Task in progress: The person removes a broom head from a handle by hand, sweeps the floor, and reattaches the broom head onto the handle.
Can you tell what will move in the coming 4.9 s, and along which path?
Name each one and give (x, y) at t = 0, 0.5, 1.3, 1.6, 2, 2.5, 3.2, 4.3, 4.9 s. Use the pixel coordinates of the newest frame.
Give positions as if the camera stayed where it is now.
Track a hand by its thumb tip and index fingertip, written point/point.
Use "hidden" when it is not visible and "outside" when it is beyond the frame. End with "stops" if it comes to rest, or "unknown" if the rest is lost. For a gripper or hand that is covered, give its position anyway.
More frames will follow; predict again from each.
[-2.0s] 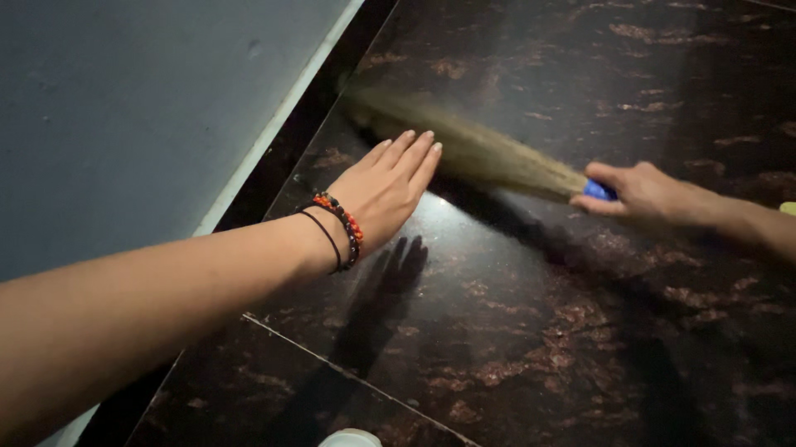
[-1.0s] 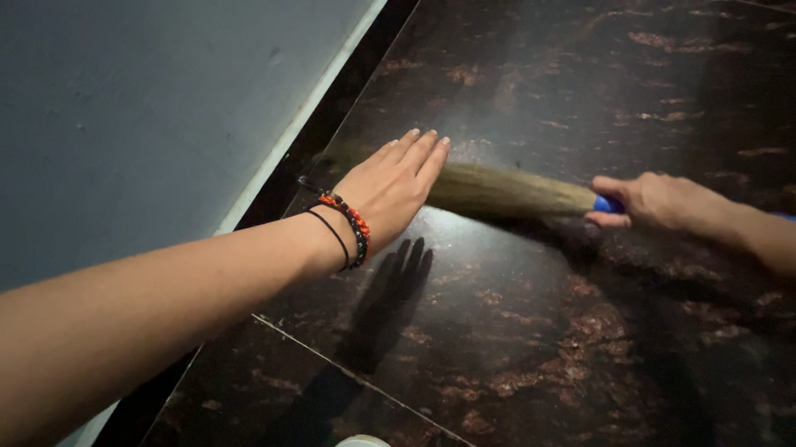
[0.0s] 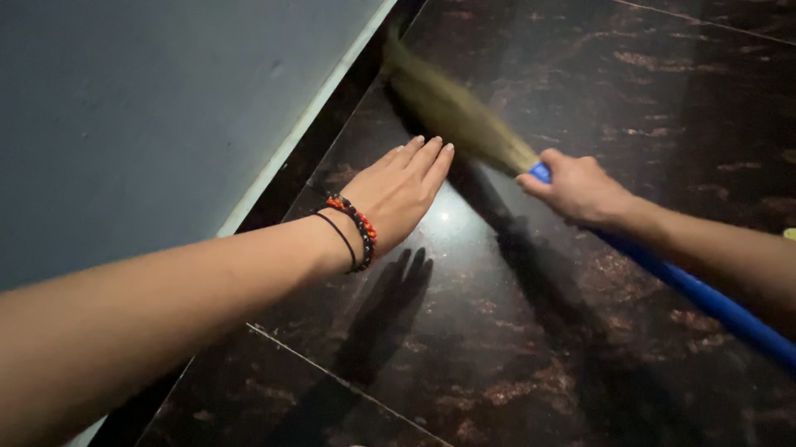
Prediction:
grass broom with blue handle: (540, 173) (527, 176) (606, 162) (591, 128) (475, 132) (474, 138) (538, 138) (503, 129) (551, 135)
left hand: (415, 188)/(445, 143) (409, 189)/(439, 146) (410, 190)/(455, 152) (412, 187)/(463, 145) (419, 177)/(453, 139) (405, 185)/(438, 145) (419, 169)/(451, 130) (427, 163)/(437, 128) (467, 149)/(468, 109)
right hand: (523, 175)/(543, 175) (512, 187)/(532, 184) (582, 161)/(604, 186) (570, 128)/(589, 167) (465, 134)/(479, 119) (468, 145)/(472, 125) (525, 144)/(545, 138) (490, 133)/(501, 119) (539, 138)/(559, 135)

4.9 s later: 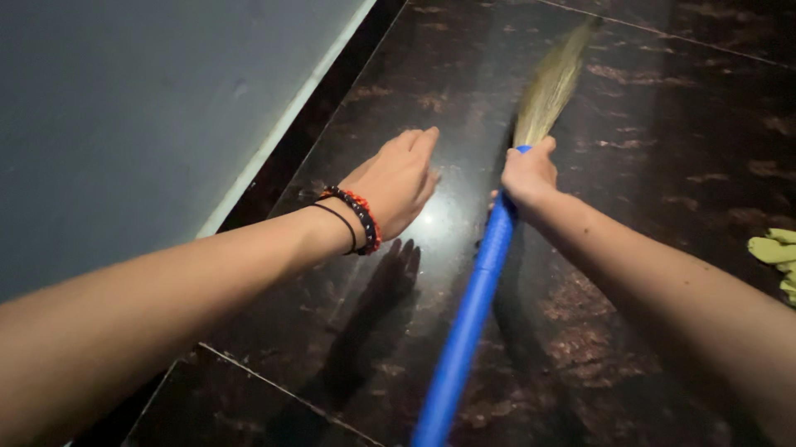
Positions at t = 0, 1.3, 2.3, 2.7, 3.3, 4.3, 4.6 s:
grass broom with blue handle: (524, 150) (445, 189) (444, 208) (450, 195) stops
left hand: (436, 172)/(436, 130) (419, 223)/(430, 202) (431, 228)/(437, 199) (431, 234)/(433, 193) (419, 236)/(426, 180) stops
right hand: (512, 154)/(532, 150) (471, 184)/(476, 165) (463, 203)/(455, 172) (513, 217)/(522, 175) (526, 193)/(540, 160) (651, 290)/(667, 295) (631, 240)/(619, 240)

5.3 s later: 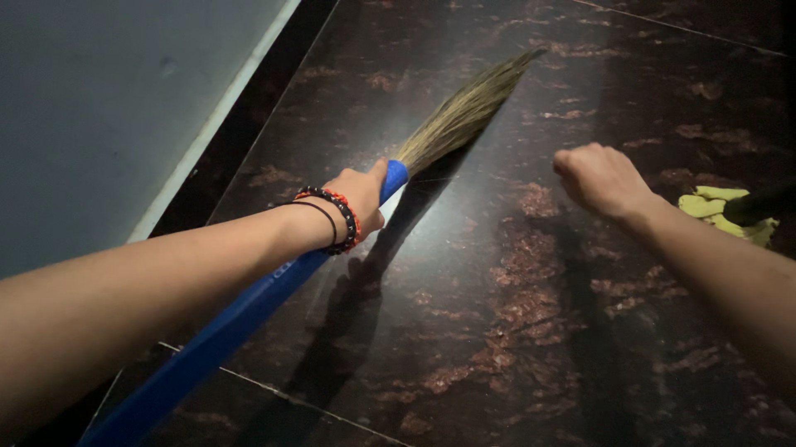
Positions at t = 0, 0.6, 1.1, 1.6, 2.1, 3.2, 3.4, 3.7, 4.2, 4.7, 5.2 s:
grass broom with blue handle: (394, 174) (401, 189) (441, 202) (433, 158) (441, 122) (452, 135) (468, 134) (478, 136) (485, 84) (468, 29) (485, 106)
left hand: (378, 218)/(380, 168) (380, 236)/(385, 187) (420, 235)/(428, 195) (400, 197)/(431, 138) (433, 159)/(447, 121) (451, 169)/(464, 131) (465, 166)/(479, 132) (474, 168)/(483, 148) (475, 116)/(478, 110) (467, 65)/(472, 54) (434, 93)/(442, 104)
right hand: (573, 172)/(554, 172) (451, 197)/(418, 139) (464, 194)/(463, 168) (469, 151)/(467, 146) (471, 107)/(482, 88) (467, 126)/(475, 137) (486, 124)/(490, 133) (488, 134)/(502, 135) (482, 83)/(514, 61) (459, 35)/(461, 27) (477, 111)/(495, 99)

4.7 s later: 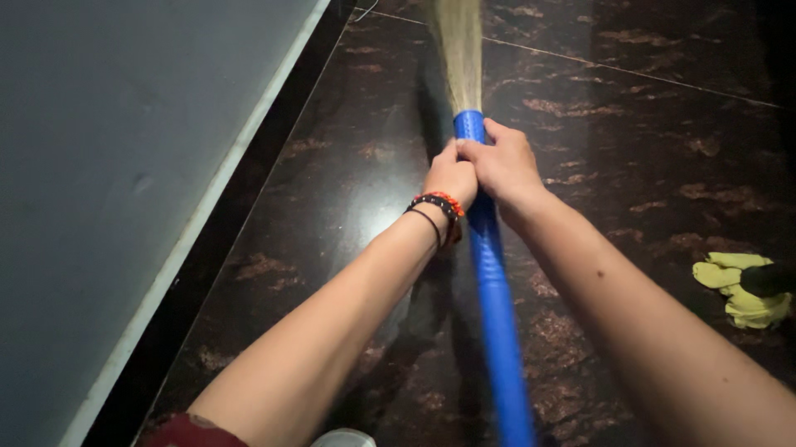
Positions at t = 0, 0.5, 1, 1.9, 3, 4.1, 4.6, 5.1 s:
grass broom with blue handle: (469, 124) (492, 203) (512, 206) (518, 209) (449, 167) (506, 200) (454, 193) (435, 197)
left hand: (468, 156)/(472, 141) (437, 191)/(445, 196) (402, 185)/(417, 191) (397, 199)/(416, 202) (383, 195)/(402, 197) (403, 203)/(408, 190) (403, 215)/(404, 193) (403, 215)/(405, 193)
right hand: (462, 139)/(463, 126) (485, 212)/(501, 193) (497, 228)/(503, 209) (503, 226)/(514, 204) (439, 176)/(448, 181) (494, 203)/(520, 169) (449, 199)/(473, 156) (427, 207)/(442, 166)

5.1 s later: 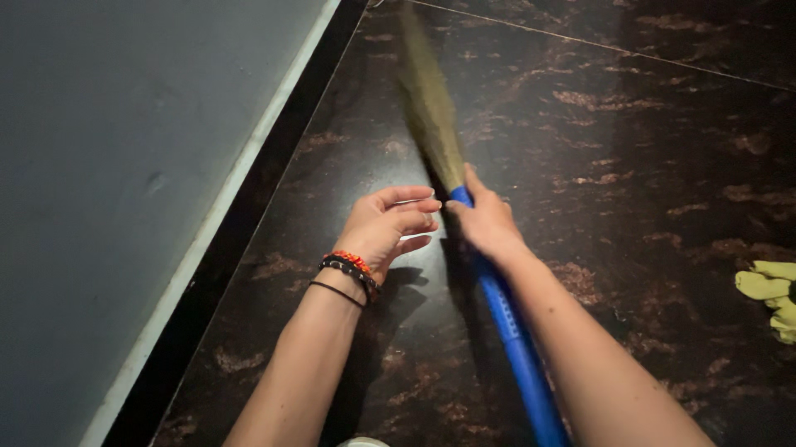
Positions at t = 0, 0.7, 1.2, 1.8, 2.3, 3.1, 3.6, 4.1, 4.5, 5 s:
grass broom with blue handle: (460, 197) (555, 203) (425, 200) (409, 140) (481, 141) (488, 18) (409, 75) (419, 97) (464, 91) (513, 105)
left hand: (428, 219)/(430, 195) (427, 222)/(433, 194) (400, 199)/(409, 184) (362, 178)/(372, 151) (376, 155)/(388, 128) (360, 125)/(371, 100) (349, 125)/(352, 92) (391, 87)/(390, 49) (427, 91)/(432, 57) (420, 86)/(427, 51)
right hand: (451, 208)/(467, 164) (541, 207)/(579, 171) (423, 205)/(433, 157) (398, 148)/(419, 108) (466, 140)/(498, 109) (468, 41)/(497, 9) (400, 80)/(415, 58) (422, 106)/(431, 72) (465, 97)/(480, 67) (511, 116)/(533, 86)

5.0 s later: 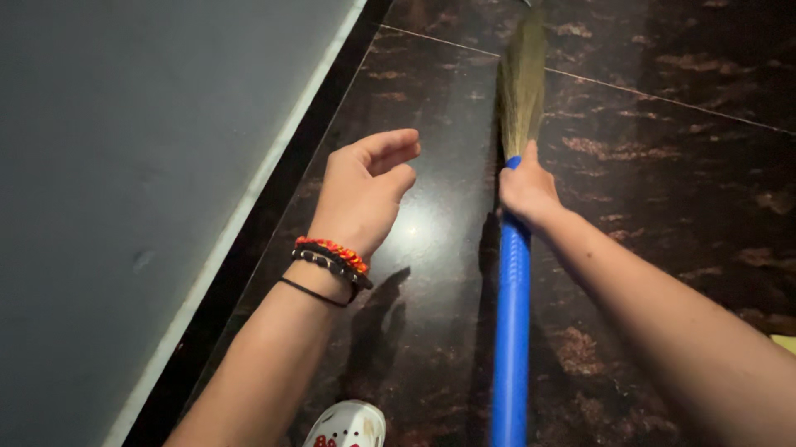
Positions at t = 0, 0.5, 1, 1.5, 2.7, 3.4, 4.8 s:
grass broom with blue handle: (514, 164) (471, 164) (434, 156) (495, 138) (484, 172) (562, 224) (594, 250)
left hand: (407, 176)/(417, 137) (412, 175)/(424, 138) (399, 171)/(411, 134) (392, 165)/(407, 143) (421, 183)/(437, 160) (428, 190)/(447, 161) (442, 197)/(463, 167)
right hand: (511, 177)/(536, 143) (466, 172)/(493, 128) (429, 161)/(444, 129) (486, 137)/(506, 117) (476, 175)/(496, 146) (549, 222)/(586, 212) (576, 248)/(616, 237)

